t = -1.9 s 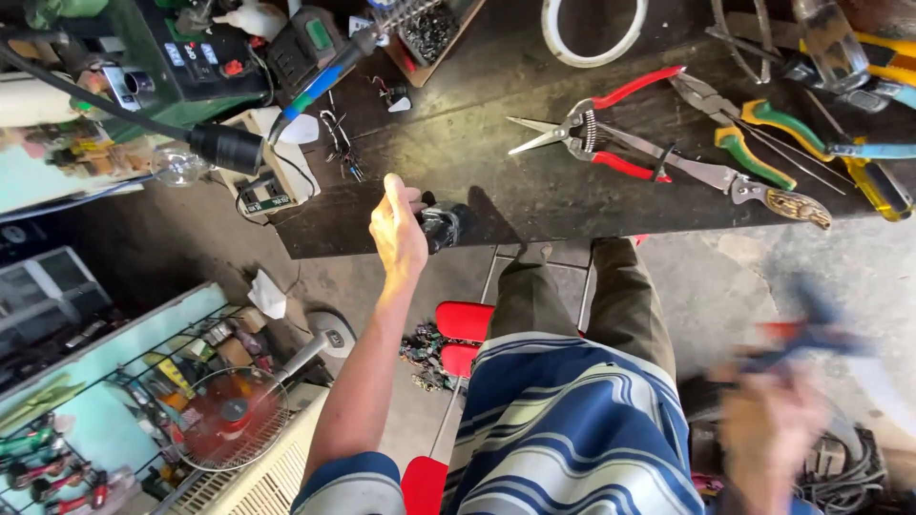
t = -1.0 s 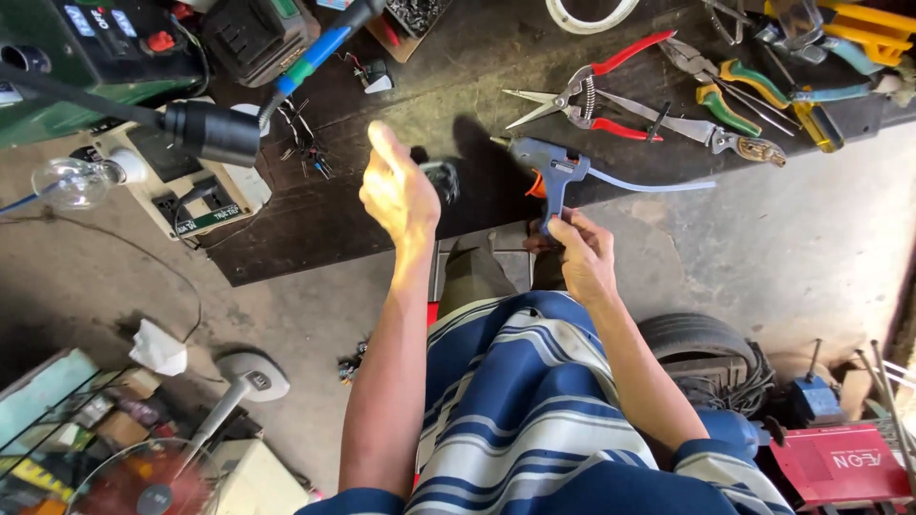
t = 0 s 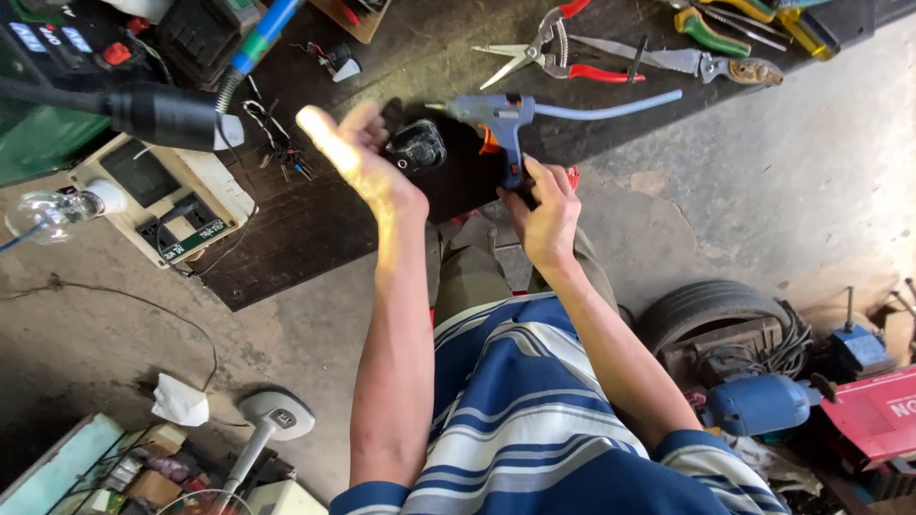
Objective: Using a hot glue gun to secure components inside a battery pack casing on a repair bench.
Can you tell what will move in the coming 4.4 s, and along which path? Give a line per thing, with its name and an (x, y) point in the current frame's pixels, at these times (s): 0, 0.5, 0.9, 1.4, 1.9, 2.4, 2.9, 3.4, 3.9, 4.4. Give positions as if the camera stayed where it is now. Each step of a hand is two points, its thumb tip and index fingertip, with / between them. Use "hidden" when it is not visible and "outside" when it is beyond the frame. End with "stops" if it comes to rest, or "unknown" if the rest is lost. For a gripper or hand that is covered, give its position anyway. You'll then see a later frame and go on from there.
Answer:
blue hot glue gun: (499, 114) (500, 103) (507, 102) (501, 93) (510, 82) stops
black glue gun plug and cord: hidden hidden hidden hidden hidden hidden (325, 293) (283, 314) (275, 302) (199, 343)
left hand: (304, 125)/(379, 104) (546, 230)/(536, 209) (402, 361)/(395, 381) outside outside outside/(373, 441) (328, 388)/(344, 385) (330, 359)/(335, 335) (238, 319)/(254, 304) (200, 393)/(214, 374)
right hand: (505, 191)/(524, 156) (499, 170)/(508, 163) (511, 160)/(518, 153) (513, 149)/(529, 156) (521, 138)/(535, 134) (427, 276)/(421, 278) (329, 416)/(353, 408) (341, 440)/(336, 440) (412, 404)/(418, 391) (201, 216)/(170, 187)

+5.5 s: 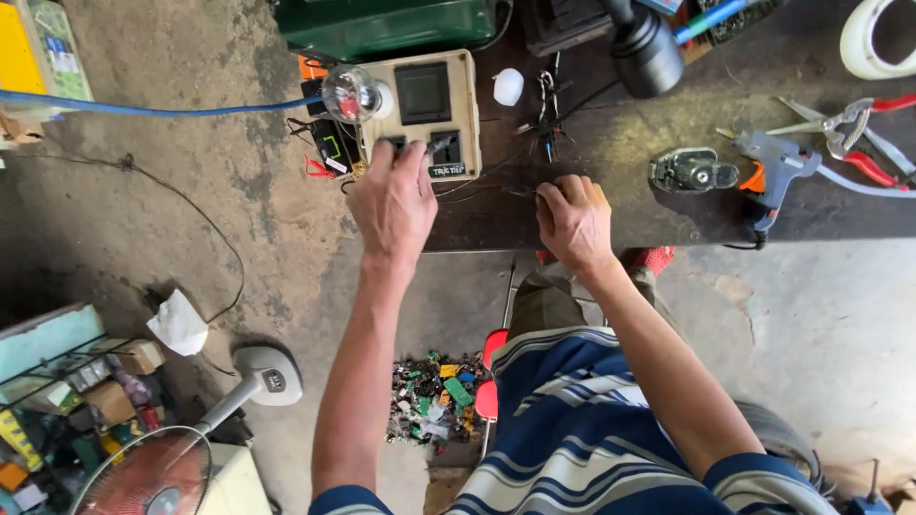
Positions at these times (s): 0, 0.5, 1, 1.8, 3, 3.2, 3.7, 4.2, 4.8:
black electric lighter wand: hidden hidden hidden hidden hidden hidden hidden (375, 245) (393, 261)
left hand: (420, 157)/(423, 146) (433, 160)/(441, 147) (380, 161)/(377, 152) (371, 154)/(363, 149) (529, 378)/(515, 366) (471, 349)/(446, 330) (354, 265)/(358, 264) (377, 244)/(365, 248) (371, 256)/(378, 255)
right hand: (541, 197)/(542, 192) (546, 212)/(554, 183) (577, 273)/(578, 251) (540, 133)/(561, 122) (549, 222)/(559, 217) (480, 334)/(479, 328) (377, 269)/(380, 260) (372, 281)/(386, 253) (410, 243)/(393, 248)

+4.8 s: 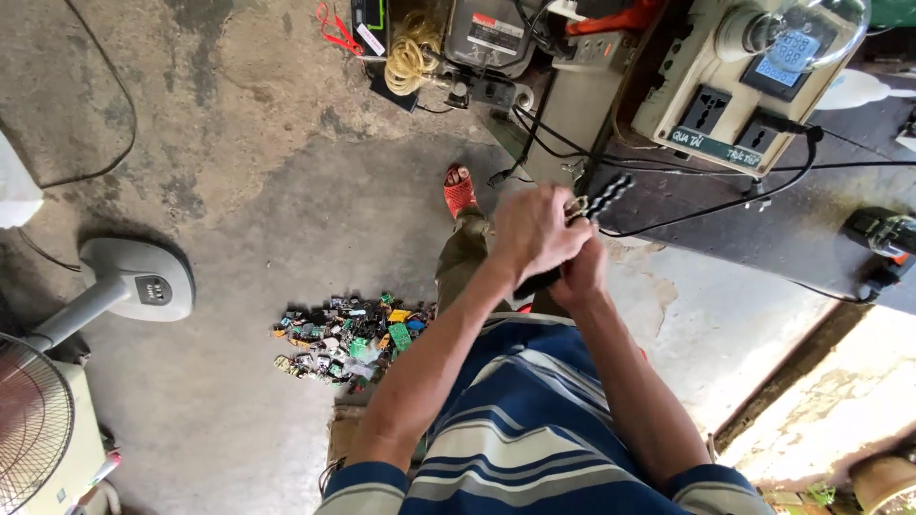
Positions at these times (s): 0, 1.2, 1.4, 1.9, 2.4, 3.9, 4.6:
black electric lighter wand: (575, 232) (594, 279) (589, 278) (550, 232) (552, 245) hidden hidden
white cigarette: hidden hidden hidden hidden hidden (527, 244) (579, 275)
left hand: (584, 225)/(569, 222) (559, 186)/(556, 179) (551, 182)/(551, 171) (536, 146)/(538, 140) (553, 157)/(569, 147) (513, 194)/(471, 119) (512, 220)/(506, 219)
right hand: (585, 213)/(551, 209) (588, 274)/(567, 280) (583, 273)/(562, 281) (559, 216)/(531, 231) (558, 236)/(538, 247) (515, 262)/(519, 258) (589, 287)/(588, 279)

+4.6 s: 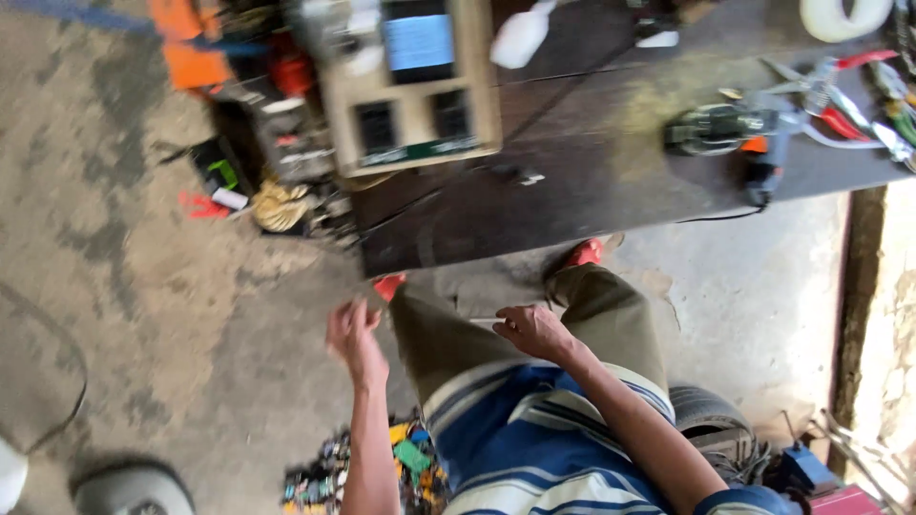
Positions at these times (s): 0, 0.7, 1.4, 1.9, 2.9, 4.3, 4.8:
black battery pack: (710, 130) (710, 130) (716, 164) (683, 172) (673, 183) (709, 181) (700, 191)
white cigarette: (484, 319) (541, 325) (597, 331) (662, 287) hidden hidden hidden
left hand: (363, 303)/(358, 304) (641, 274)/(639, 272) (863, 115)/(793, 156) (838, 91)/(717, 146) (776, 92)/(753, 131) (818, 90)/(749, 141) (801, 99)/(737, 145)
right hand: (497, 326)/(498, 317) (606, 330)/(598, 323) (608, 311)/(597, 304) (660, 264)/(650, 260) (699, 204)/(710, 171) unknown

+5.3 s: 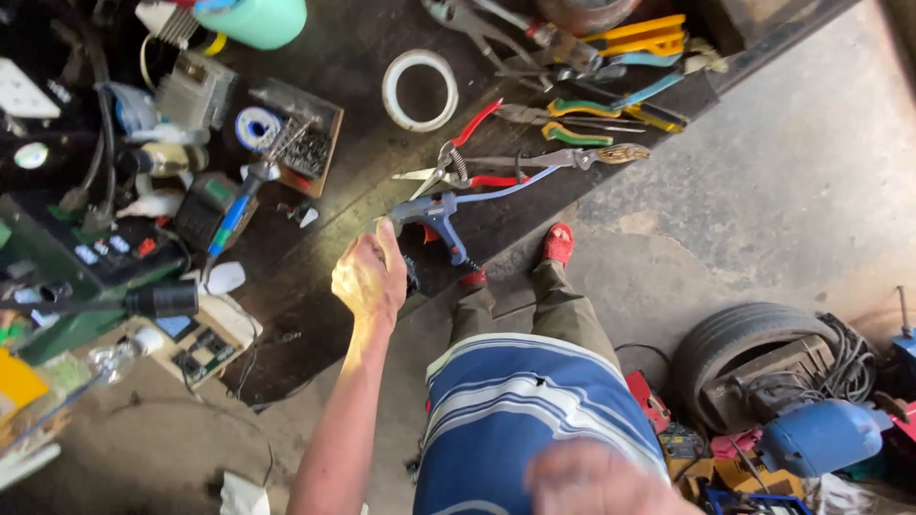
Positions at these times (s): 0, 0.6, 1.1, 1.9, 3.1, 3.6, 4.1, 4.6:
blue hot glue gun: (434, 212) (434, 212) (434, 212) (426, 208) (448, 257) (420, 252) (432, 245) (406, 218)
black battery pack: (408, 278) (405, 275) (403, 278) (393, 285) (387, 277) stops
left hand: (384, 224)/(384, 263) (378, 226)/(381, 259) (382, 227)/(380, 258) (345, 244)/(378, 272) (307, 257)/(364, 261) (299, 272)/(341, 264) (303, 298)/(354, 276) (312, 299)/(363, 276)
right hand: (572, 467)/(538, 458) (570, 86)/(584, 69) outside (429, 238)/(451, 223) (447, 266)/(454, 262) (425, 265)/(427, 249) (437, 257)/(441, 246) (408, 232)/(417, 224)

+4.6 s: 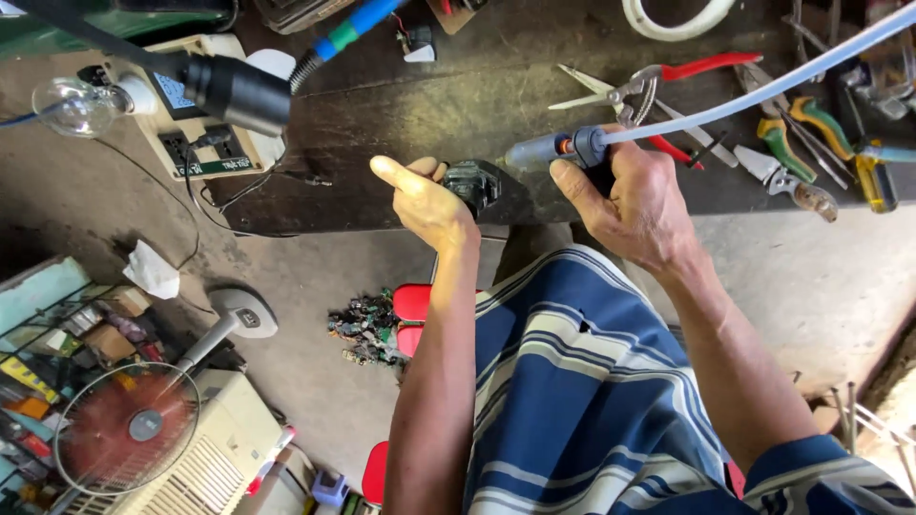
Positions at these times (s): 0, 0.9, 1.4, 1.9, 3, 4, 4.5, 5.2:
blue hot glue gun: (564, 149) (576, 122) (580, 116) (559, 110) (559, 125) stops
black battery pack: (471, 185) (464, 173) (465, 177) (462, 173) (463, 169) (483, 197) (479, 202) (484, 193)
left hand: (382, 166)/(441, 166) (367, 168)/(422, 163) (369, 175)/(426, 164) (370, 167)/(425, 161) (378, 148)/(446, 149) (419, 202)/(453, 173) (491, 236)/(446, 174) (452, 191)/(469, 160)
right hand: (562, 170)/(575, 165) (597, 124)/(586, 140) (593, 126)/(579, 123) (564, 119)/(557, 118) (545, 141)/(602, 176) (506, 206)/(502, 157) (499, 210)/(494, 163) (511, 197)/(497, 174)

